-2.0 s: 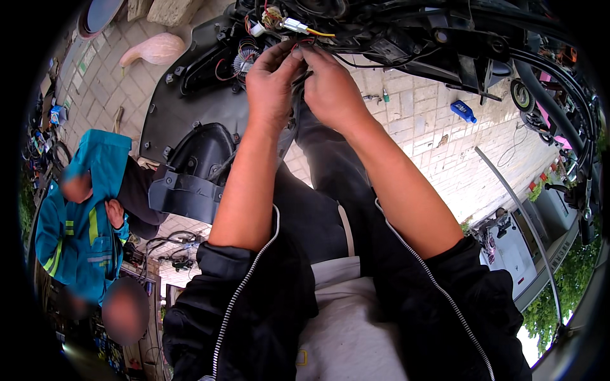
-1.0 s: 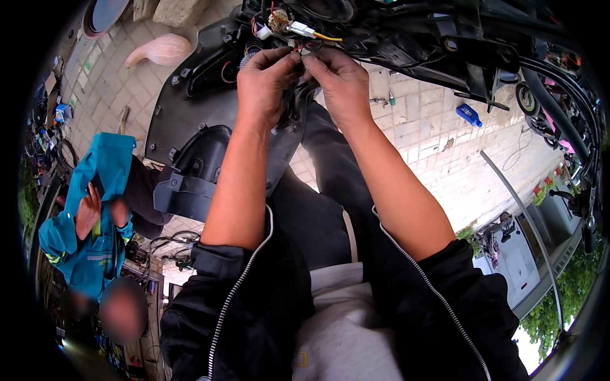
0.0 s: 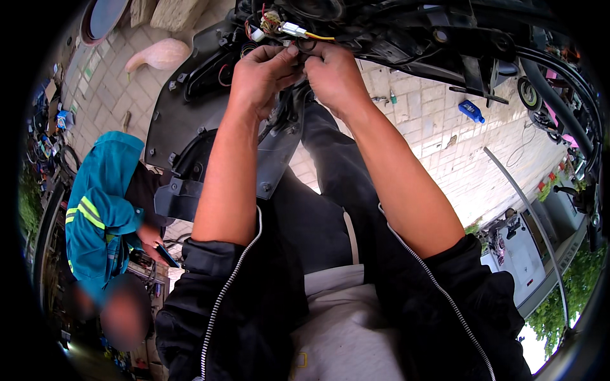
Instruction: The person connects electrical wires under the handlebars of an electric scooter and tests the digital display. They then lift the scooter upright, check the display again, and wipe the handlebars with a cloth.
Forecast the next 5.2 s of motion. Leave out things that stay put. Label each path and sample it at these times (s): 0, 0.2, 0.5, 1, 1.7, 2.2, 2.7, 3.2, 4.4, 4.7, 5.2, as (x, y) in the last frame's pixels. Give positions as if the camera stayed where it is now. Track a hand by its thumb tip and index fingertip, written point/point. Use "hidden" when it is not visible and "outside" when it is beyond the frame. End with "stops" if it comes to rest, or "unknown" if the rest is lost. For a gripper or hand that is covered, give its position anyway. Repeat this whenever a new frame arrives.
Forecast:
small white wire connector with red and black wires: (294, 50) (296, 52) (299, 55) (298, 60) (302, 60) (303, 61) (303, 63) (306, 62) hidden hidden hidden
left hand: (295, 48)/(290, 54) (294, 45)/(289, 52) (291, 46)/(293, 46) (290, 47)/(299, 47) (292, 50)/(305, 48) (296, 49)/(307, 48) (298, 50)/(307, 49) (298, 51)/(307, 48) (301, 48)/(311, 49) stops
right hand: (308, 58)/(295, 53) (309, 63)/(293, 55) (307, 63)/(302, 53) (304, 63)/(304, 61) (309, 66)/(310, 62) (314, 63)/(311, 62) (311, 62)/(311, 59) (316, 60)/(314, 56) (312, 68)/(318, 61) (312, 66)/(321, 58) (310, 61)/(322, 58)

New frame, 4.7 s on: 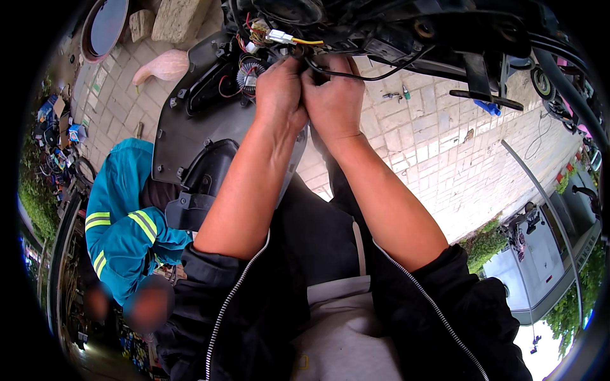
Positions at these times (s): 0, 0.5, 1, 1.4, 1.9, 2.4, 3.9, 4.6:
left hand: (300, 53)/(310, 53) (301, 54)/(311, 53) (293, 52)/(307, 49) (289, 52)/(305, 49) (288, 54)/(300, 53) (291, 52)/(304, 52) (293, 56)/(306, 54) (286, 55)/(301, 58)
right hand: (310, 71)/(318, 63) (308, 66)/(320, 62) (313, 77)/(316, 65) (314, 72)/(313, 63) (310, 65)/(309, 61) (309, 61)/(313, 62) (306, 63)/(311, 59) (323, 88)/(318, 96)

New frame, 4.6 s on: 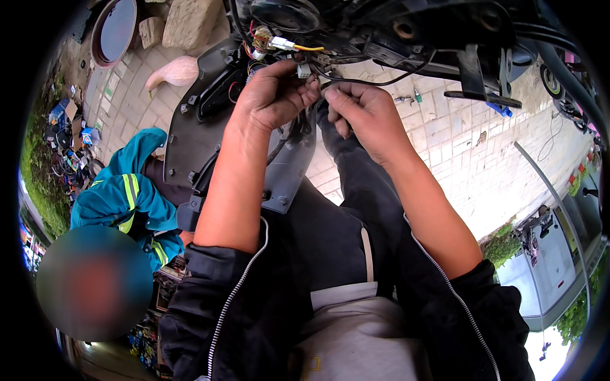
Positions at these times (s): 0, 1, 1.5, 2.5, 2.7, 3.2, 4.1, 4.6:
white plug with yellow and blue wires: hidden hidden (326, 92) (302, 81) (305, 81) (306, 81) (311, 79) (305, 80)
left hand: (293, 61)/(308, 63) (285, 59)/(295, 59) (283, 58)/(294, 61) (287, 58)/(303, 61) (290, 61)/(305, 62) (293, 65)/(308, 64) (298, 69)/(322, 77) (293, 68)/(322, 75)
right hand: (329, 93)/(325, 101) (304, 73)/(302, 76) (331, 97)/(311, 112) (313, 86)/(299, 100) (315, 87)/(303, 100) (318, 77)/(304, 98) (320, 70)/(307, 92) (311, 71)/(304, 94)

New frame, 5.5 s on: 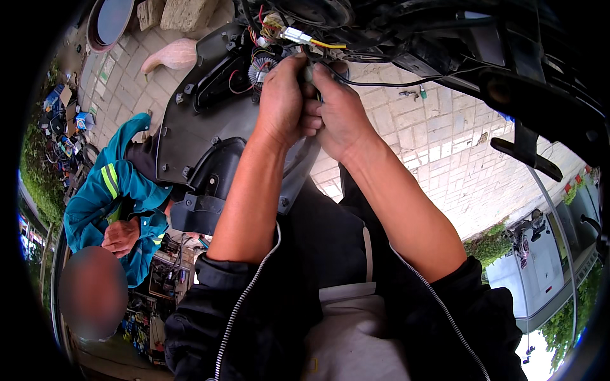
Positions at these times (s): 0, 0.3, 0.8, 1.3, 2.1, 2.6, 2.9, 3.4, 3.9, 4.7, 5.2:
left hand: (297, 56)/(308, 83) (294, 54)/(303, 85) (294, 56)/(307, 89) (301, 64)/(311, 69) (310, 93)/(295, 64) (316, 93)/(299, 68) (319, 93)/(296, 66) (326, 90)/(296, 70) (320, 95)/(298, 72) (310, 114)/(295, 70) (312, 117)/(301, 75)
right hand: (318, 64)/(310, 91) (321, 65)/(308, 92) (322, 68)/(310, 94) (318, 67)/(301, 76) (300, 82)/(296, 76) (304, 110)/(306, 55) (310, 107)/(305, 59) (311, 107)/(306, 59) (325, 97)/(308, 64) (313, 103)/(308, 55) (314, 107)/(309, 57)

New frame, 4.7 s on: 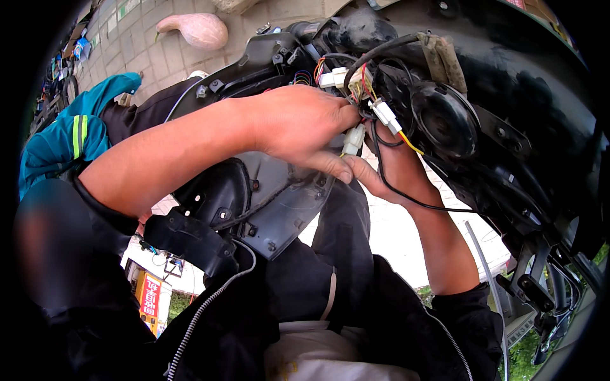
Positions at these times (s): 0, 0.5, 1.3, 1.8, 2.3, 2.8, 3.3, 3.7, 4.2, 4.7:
small white wire connector with red and black wires: (357, 133) (359, 141) (357, 133) (353, 132) (347, 131) (343, 130) hidden hidden hidden hidden
white plug with yellow and blue wires: (353, 144) (355, 151) (353, 142) (351, 143) (345, 138) (342, 139) (365, 133) hidden hidden hidden
left hand: (339, 177)/(337, 124) (344, 184)/(341, 132) (351, 153)/(340, 122) (346, 114)/(356, 139) (337, 112)/(352, 137) (339, 113)/(353, 130) (353, 109)/(370, 123) (358, 118)/(363, 122) (354, 143)/(351, 132) (335, 122)/(340, 130)
right hand: (343, 166)/(355, 115) (342, 169)/(354, 117) (344, 159)/(352, 121) (363, 139)/(341, 145) (352, 137)/(339, 145) (357, 135)/(342, 139) (373, 137)/(363, 135) (375, 137)/(357, 129) (365, 131)/(343, 117) (353, 124)/(328, 124)

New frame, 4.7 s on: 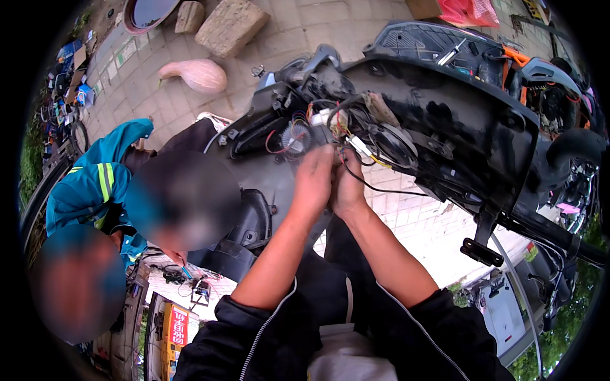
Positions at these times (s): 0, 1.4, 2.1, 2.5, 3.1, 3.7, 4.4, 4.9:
small black and green tape roll: hidden hidden hidden hidden hidden hidden (470, 176) (477, 208)
left hand: (331, 150)/(337, 155) (330, 142)/(342, 150) (338, 142)/(349, 147) (338, 157)/(344, 157) (345, 160)/(335, 150) (324, 144)/(319, 130) (281, 178)/(272, 158) (246, 201)/(238, 185)
right hand: (346, 148)/(326, 152) (351, 140)/(327, 141) (361, 139)/(329, 143) (359, 153)/(330, 152) (347, 157)/(348, 139) (335, 171)/(343, 159) (462, 192)/(471, 163) (469, 215)/(482, 195)

